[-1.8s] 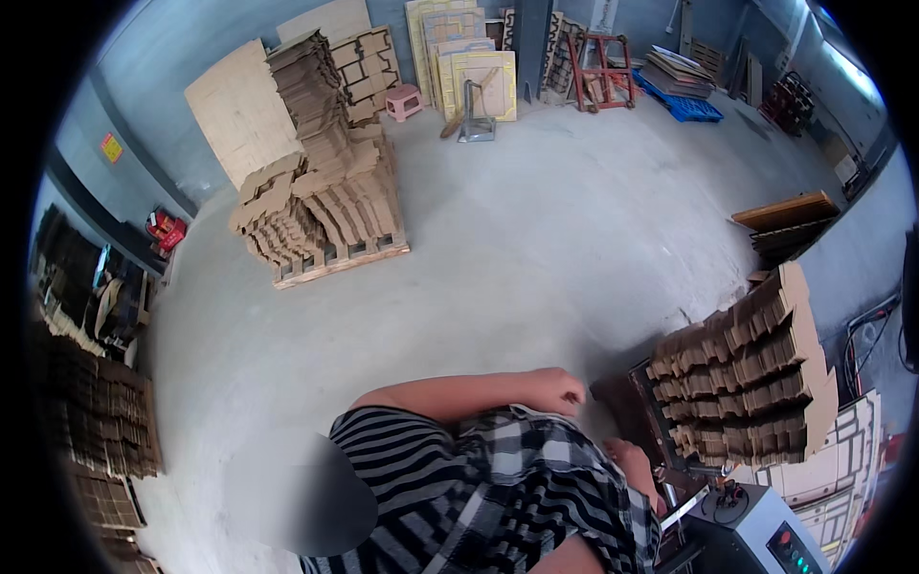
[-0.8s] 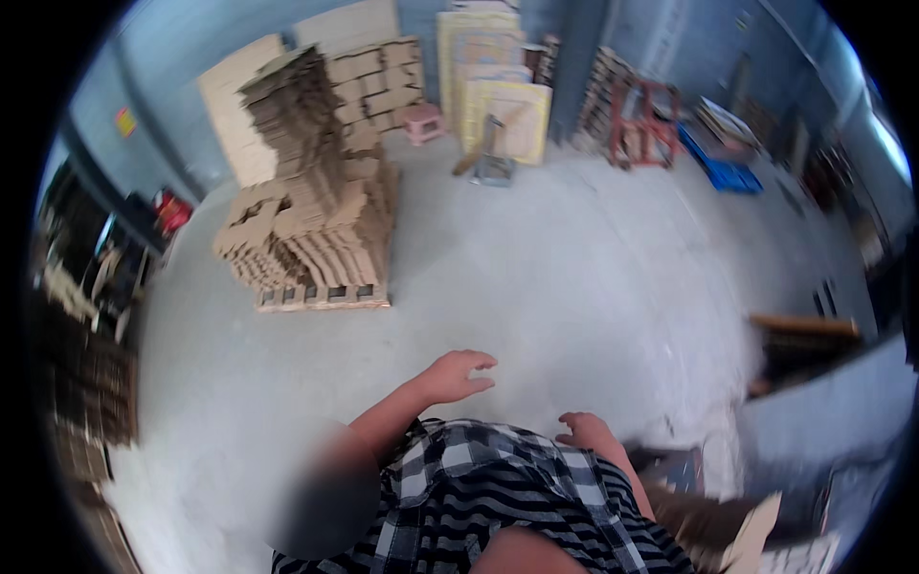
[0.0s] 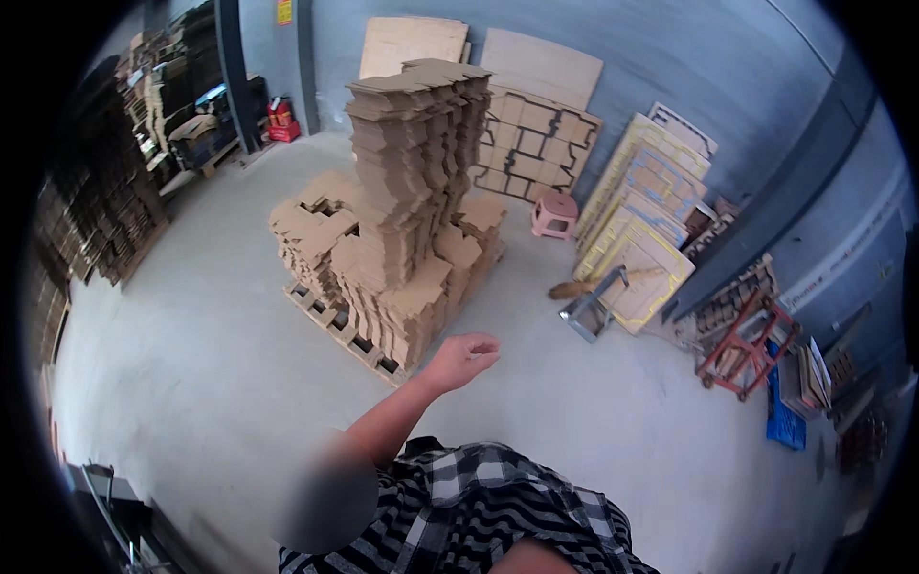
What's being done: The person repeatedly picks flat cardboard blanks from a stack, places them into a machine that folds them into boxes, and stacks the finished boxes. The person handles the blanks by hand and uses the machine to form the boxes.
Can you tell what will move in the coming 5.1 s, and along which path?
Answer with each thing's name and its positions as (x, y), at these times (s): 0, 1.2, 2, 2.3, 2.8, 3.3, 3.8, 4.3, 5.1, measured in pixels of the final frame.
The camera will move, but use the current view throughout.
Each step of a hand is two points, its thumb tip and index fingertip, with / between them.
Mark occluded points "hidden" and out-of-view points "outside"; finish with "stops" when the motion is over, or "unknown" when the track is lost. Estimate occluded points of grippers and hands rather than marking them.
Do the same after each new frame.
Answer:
bundle of brown cardboard blanks: (419, 80) (419, 80) (405, 97) (408, 93) (410, 83) (406, 79) (411, 79) (423, 74) (429, 81)
left hand: (490, 357)/(492, 346) (345, 105)/(316, 108) (332, 101)/(322, 122) (346, 96)/(331, 111) (344, 83)/(321, 93) (355, 73)/(321, 75) (363, 69)/(324, 67) (384, 76)/(327, 64) (409, 93)/(332, 99)
right hand: (561, 489)/(567, 481) (510, 102)/(517, 87) (458, 67)/(446, 82) (457, 68)/(449, 79) (467, 50)/(455, 56) (460, 57)/(447, 60) (468, 62)/(449, 69) (473, 64)/(456, 51) (478, 79)/(459, 66)

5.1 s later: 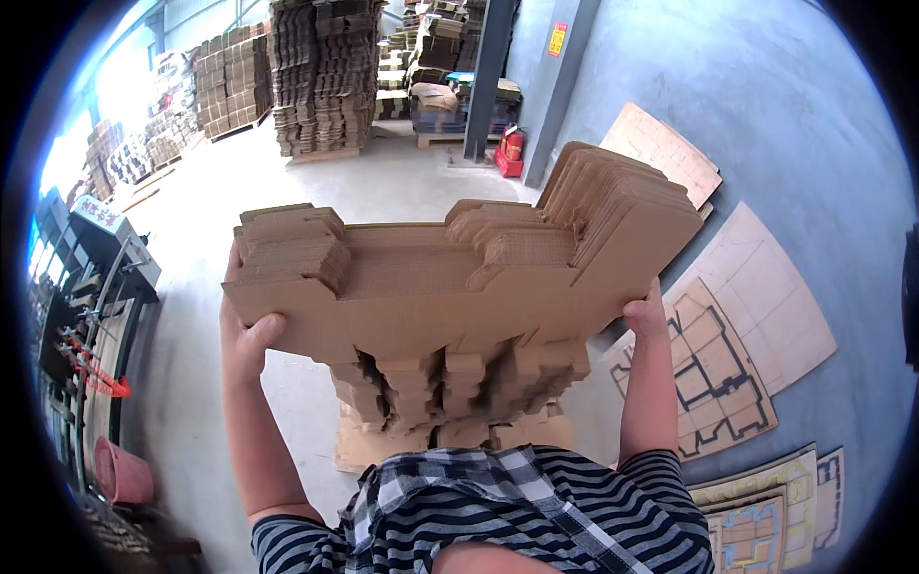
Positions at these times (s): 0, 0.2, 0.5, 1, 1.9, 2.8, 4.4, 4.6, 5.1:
bundle of brown cardboard blanks: (457, 280) (461, 288) (465, 290) (448, 286) (482, 281) (219, 337) hidden hidden hidden
left hand: (283, 322)/(249, 238) (297, 332)/(275, 270) (301, 325)/(291, 279) (275, 320)/(227, 228) (491, 319)/(448, 248) (223, 462)/(140, 388) unknown
right hand: (620, 308)/(621, 255) (625, 312)/(620, 266) (622, 306)/(622, 262) (617, 302)/(622, 256) (609, 308)/(612, 264) (411, 302)/(437, 218) (75, 399)/(68, 388) (66, 386)/(59, 374) unknown

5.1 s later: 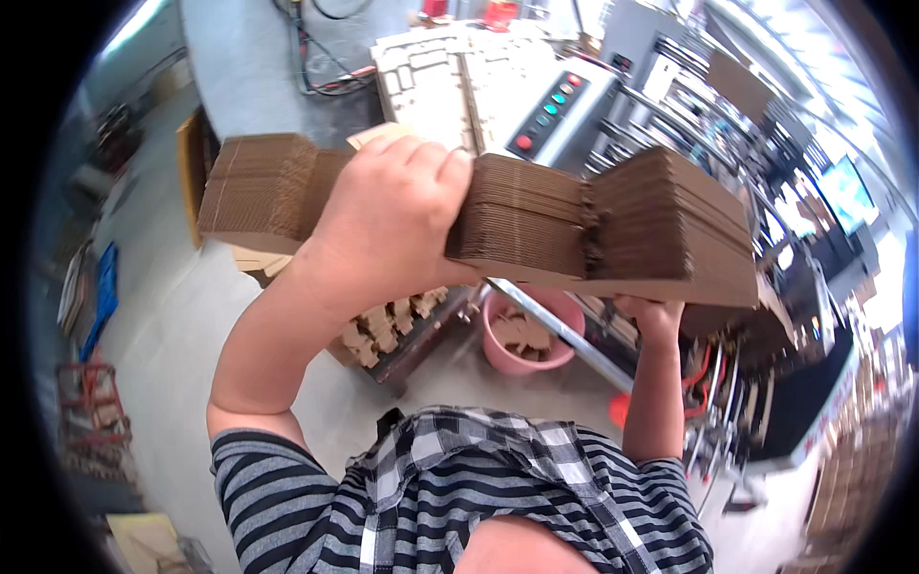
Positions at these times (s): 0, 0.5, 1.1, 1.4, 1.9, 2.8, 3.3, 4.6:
bundle of brown cardboard blanks: (481, 222) (373, 141) (367, 152) (362, 152) (364, 145) stops
left hand: (459, 267)/(467, 168) (379, 161)/(334, 125) (373, 173)/(330, 146) (367, 176)/(326, 151) (379, 171)/(340, 148) (370, 168)/(330, 141) (345, 168)/(319, 130) (375, 168)/(333, 148)
right hand: (621, 302)/(634, 258) (485, 124)/(481, 97) (481, 117)/(479, 84) (445, 84)/(433, 74) (423, 97)/(425, 98) (470, 57)/(466, 54) (571, 239)/(571, 238) (412, 93)/(413, 91)

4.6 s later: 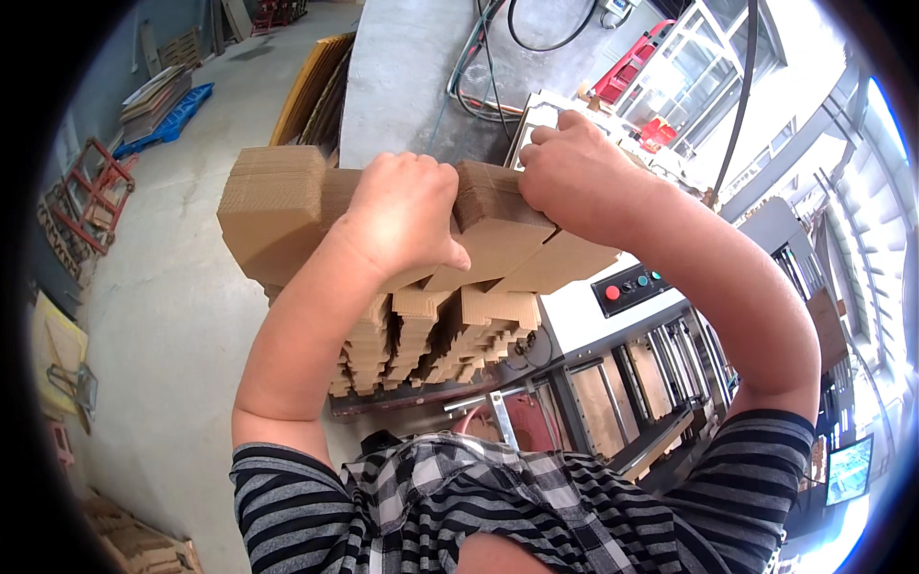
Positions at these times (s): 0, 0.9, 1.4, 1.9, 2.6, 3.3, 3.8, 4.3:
right hand: (552, 203)/(555, 201) (682, 271)/(681, 268) (632, 334)/(635, 335) (557, 200)/(557, 203) (667, 195)/(663, 185) (611, 212)/(610, 204) (547, 176)/(545, 177) (548, 187)/(546, 189)

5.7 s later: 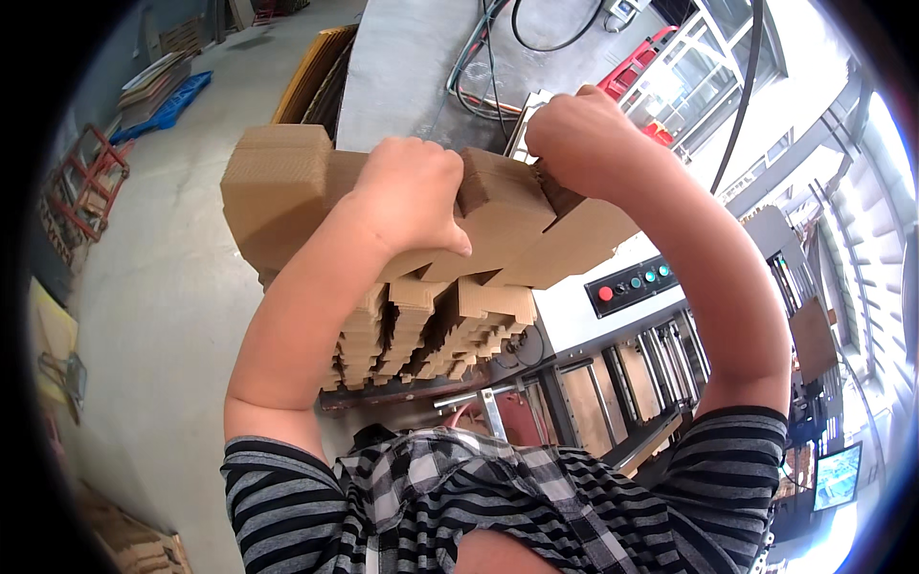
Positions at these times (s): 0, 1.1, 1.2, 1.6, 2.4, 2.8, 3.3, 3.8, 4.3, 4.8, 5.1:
right hand: (560, 160)/(558, 160) (537, 172)/(526, 170) (538, 175)/(530, 168) (595, 146)/(587, 143) (638, 327)/(637, 322) (564, 184)/(559, 176) (547, 168)/(540, 167) (545, 177)/(538, 167) stops

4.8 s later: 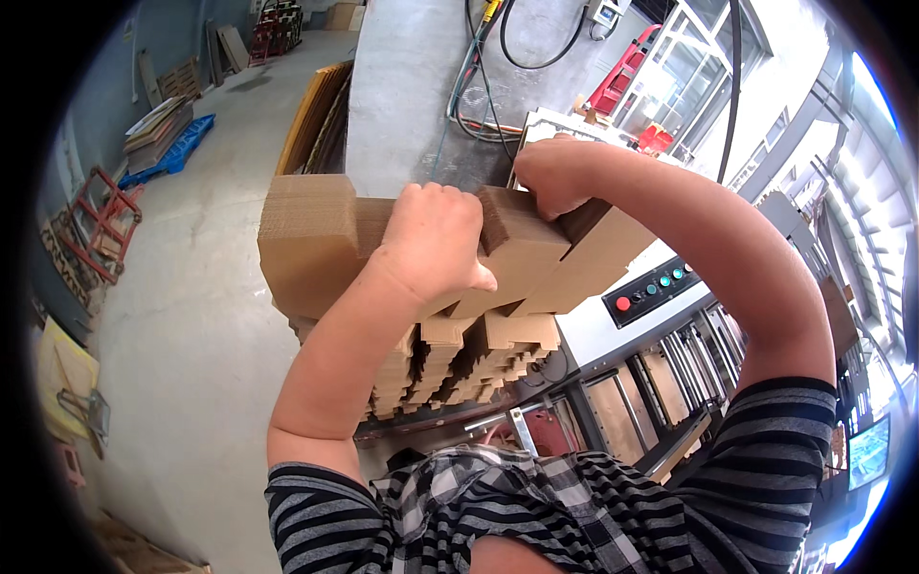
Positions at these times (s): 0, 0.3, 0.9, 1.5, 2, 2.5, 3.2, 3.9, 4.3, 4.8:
left hand: (484, 283)/(451, 227) (484, 281)/(450, 226) (478, 283)/(446, 225) (473, 285)/(440, 229) (481, 284)/(446, 231) (483, 284)/(450, 229) (486, 286)/(450, 232) (488, 285)/(452, 232) (481, 286)/(449, 232) (464, 285)/(442, 217)
right hand: (554, 208)/(545, 196) (559, 206)/(551, 198) (647, 367)/(649, 361) (643, 251)/(646, 246) (551, 188)/(544, 187) (550, 197)/(545, 189) (552, 196)/(550, 187) (557, 198)/(555, 188) (661, 177)/(666, 168) (632, 380)/(632, 373)

